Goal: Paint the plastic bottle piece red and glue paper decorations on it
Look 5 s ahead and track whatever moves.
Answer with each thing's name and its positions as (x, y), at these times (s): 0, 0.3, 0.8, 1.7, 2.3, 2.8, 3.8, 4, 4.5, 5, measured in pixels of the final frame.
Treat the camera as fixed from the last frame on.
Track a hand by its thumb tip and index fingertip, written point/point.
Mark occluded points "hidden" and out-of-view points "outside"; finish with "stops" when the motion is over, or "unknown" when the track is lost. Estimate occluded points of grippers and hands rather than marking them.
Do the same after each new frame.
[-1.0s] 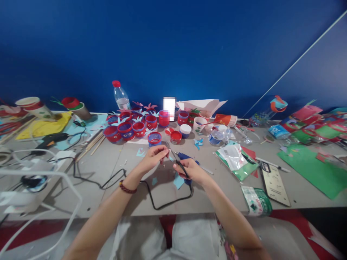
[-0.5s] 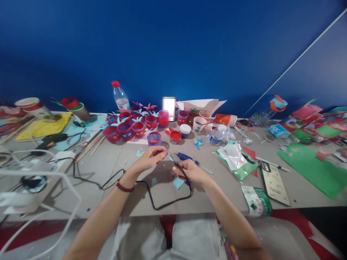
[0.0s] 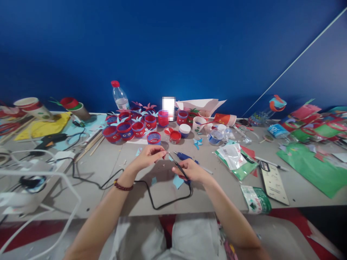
black-handled scissors: (177, 165) (178, 165) (198, 156) (204, 152) stops
blue hot glue gun: (185, 157) (185, 157) (185, 157) (185, 157) (185, 157) (186, 163) (174, 165) stops
small paper decoration: (165, 155) (166, 155) (165, 156) (159, 155) stops
left hand: (167, 152)/(163, 159) (166, 152)/(164, 159) (165, 156)/(164, 157) (159, 156)/(158, 157) (157, 155)/(156, 155) (159, 156)/(157, 157) stops
right hand: (169, 172)/(182, 177) (169, 170)/(179, 177) (194, 160)/(203, 167) (207, 158)/(210, 156) (198, 161)/(205, 168) (187, 169)/(193, 181) (179, 176)/(187, 186) stops

